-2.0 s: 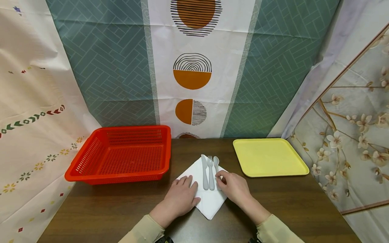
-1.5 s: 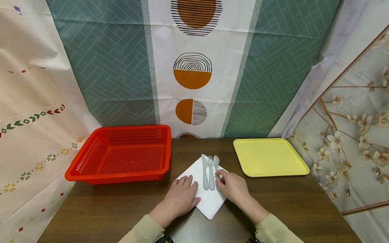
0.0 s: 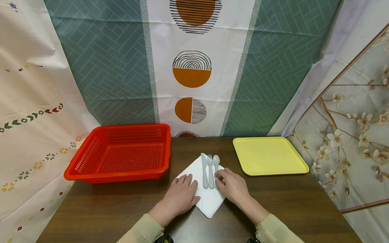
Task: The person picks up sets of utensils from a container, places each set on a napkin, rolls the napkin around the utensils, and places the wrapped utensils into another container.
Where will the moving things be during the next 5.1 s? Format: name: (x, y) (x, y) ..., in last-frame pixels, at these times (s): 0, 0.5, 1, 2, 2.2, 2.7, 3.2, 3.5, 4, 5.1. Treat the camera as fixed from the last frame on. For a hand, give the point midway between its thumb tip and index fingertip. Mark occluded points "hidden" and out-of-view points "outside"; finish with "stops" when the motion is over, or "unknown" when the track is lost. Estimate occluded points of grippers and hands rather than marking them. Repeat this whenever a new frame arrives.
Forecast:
left hand: (195, 192) (195, 191) (195, 191) (195, 191) (195, 192) (198, 198) (199, 203) (200, 204) (200, 204) (199, 199)
right hand: (214, 179) (215, 179) (215, 179) (216, 181) (216, 182) (218, 188) (217, 201) (218, 204) (218, 205) (219, 196)

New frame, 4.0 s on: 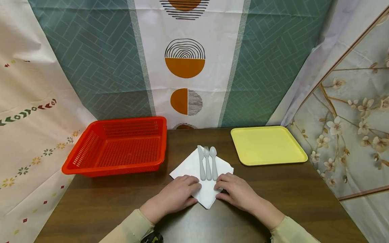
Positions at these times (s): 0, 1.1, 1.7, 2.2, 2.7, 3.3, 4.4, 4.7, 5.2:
white paper napkin: (204, 181) (203, 176) (203, 171) (203, 168) stops
left hand: (197, 194) (196, 189) (192, 180) (190, 176) (189, 172) (190, 170) stops
right hand: (215, 195) (215, 187) (214, 181) (214, 176) (214, 173) (214, 171) stops

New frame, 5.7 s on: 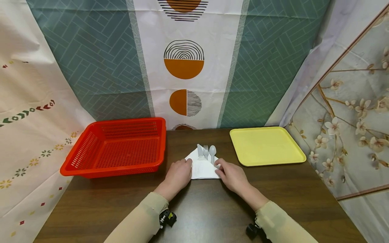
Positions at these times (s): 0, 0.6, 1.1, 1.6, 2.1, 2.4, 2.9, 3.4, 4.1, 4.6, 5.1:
left hand: (187, 168) (187, 167) (189, 166) (193, 173) (203, 181) (205, 182) (207, 184) stops
right hand: (214, 169) (214, 170) (209, 171) (209, 172) (209, 172) (211, 171) (214, 171) (214, 172) (222, 170) (225, 171) (225, 173)

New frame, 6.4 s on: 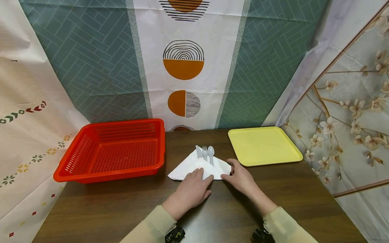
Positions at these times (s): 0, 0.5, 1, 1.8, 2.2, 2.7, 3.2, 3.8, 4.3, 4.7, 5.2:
right hand: (223, 168) (223, 176) (222, 177) (217, 175) (215, 174) (214, 174) (214, 175) (212, 175) (210, 176) stops

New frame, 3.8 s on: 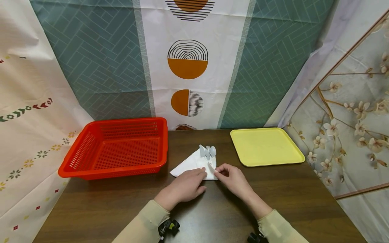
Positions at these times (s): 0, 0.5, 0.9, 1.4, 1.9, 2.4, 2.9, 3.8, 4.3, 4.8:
right hand: (213, 174) (212, 175) (211, 177) (210, 178) (210, 180) (210, 180) (209, 181) (209, 171) stops

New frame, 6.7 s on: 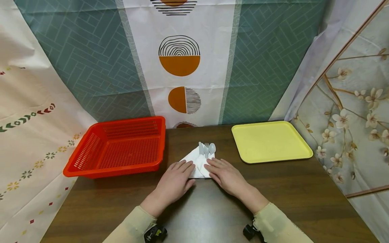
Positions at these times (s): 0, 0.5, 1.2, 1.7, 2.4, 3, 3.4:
left hand: (192, 174) (182, 169) (178, 170) (178, 172) (180, 171) (187, 174) (189, 171)

